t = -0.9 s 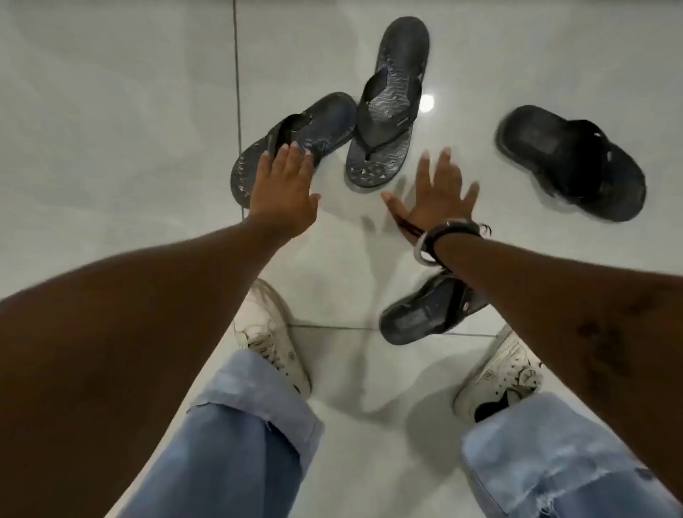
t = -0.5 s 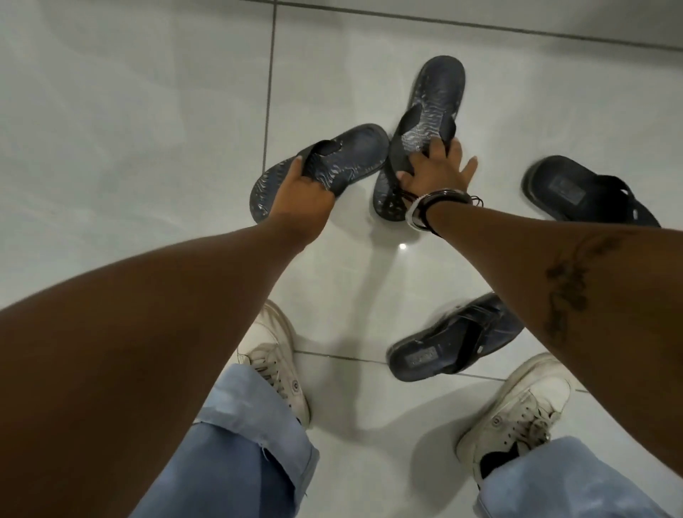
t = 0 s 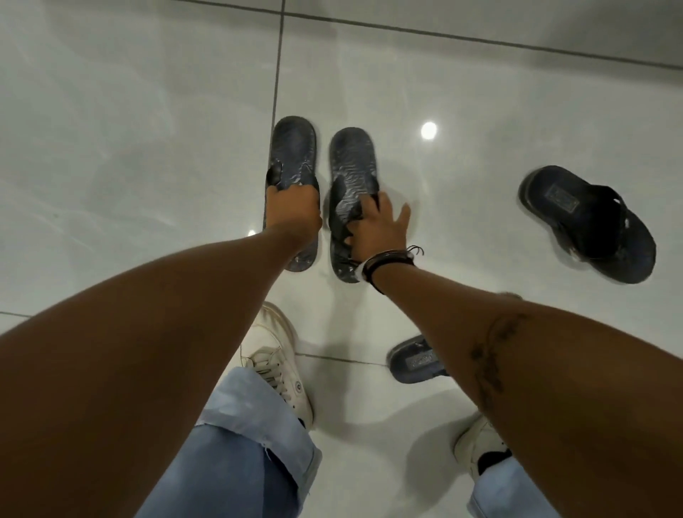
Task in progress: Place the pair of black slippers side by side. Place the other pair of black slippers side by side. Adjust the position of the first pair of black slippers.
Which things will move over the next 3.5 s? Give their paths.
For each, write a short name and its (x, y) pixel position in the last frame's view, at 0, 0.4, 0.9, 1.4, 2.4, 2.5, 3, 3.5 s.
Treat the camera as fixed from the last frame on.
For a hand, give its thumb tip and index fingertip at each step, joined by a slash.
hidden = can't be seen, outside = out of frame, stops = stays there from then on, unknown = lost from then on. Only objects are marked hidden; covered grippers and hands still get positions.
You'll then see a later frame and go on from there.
black flip-flop with patterned sole: (291, 190) (298, 192) (294, 195) (294, 195) (294, 195) (294, 195) (284, 177) (243, 82)
black flip-flop with patterned sole: (353, 201) (356, 201) (356, 201) (356, 201) (356, 201) (356, 201) (347, 195) (304, 110)
black slipper with heel label: (429, 352) (429, 352) (496, 347) (466, 341) (545, 199) (539, 203) stops
black slipper with heel label: (588, 223) (588, 223) (612, 218) (616, 221) (608, 215) stops
left hand: (314, 207)/(308, 218) (338, 203)/(324, 200) (519, 310)/(487, 319) (510, 336)/(482, 330) (493, 208)/(489, 202) (416, 196)/(414, 186) (322, 198)/(316, 200) (279, 87)/(270, 100)
right hand: (346, 237)/(348, 224) (401, 242)/(406, 198) (611, 278)/(598, 242) (621, 261)/(617, 276) (528, 221)/(518, 203) (465, 216)/(469, 185) (392, 222)/(418, 181) (401, 230)/(420, 180)

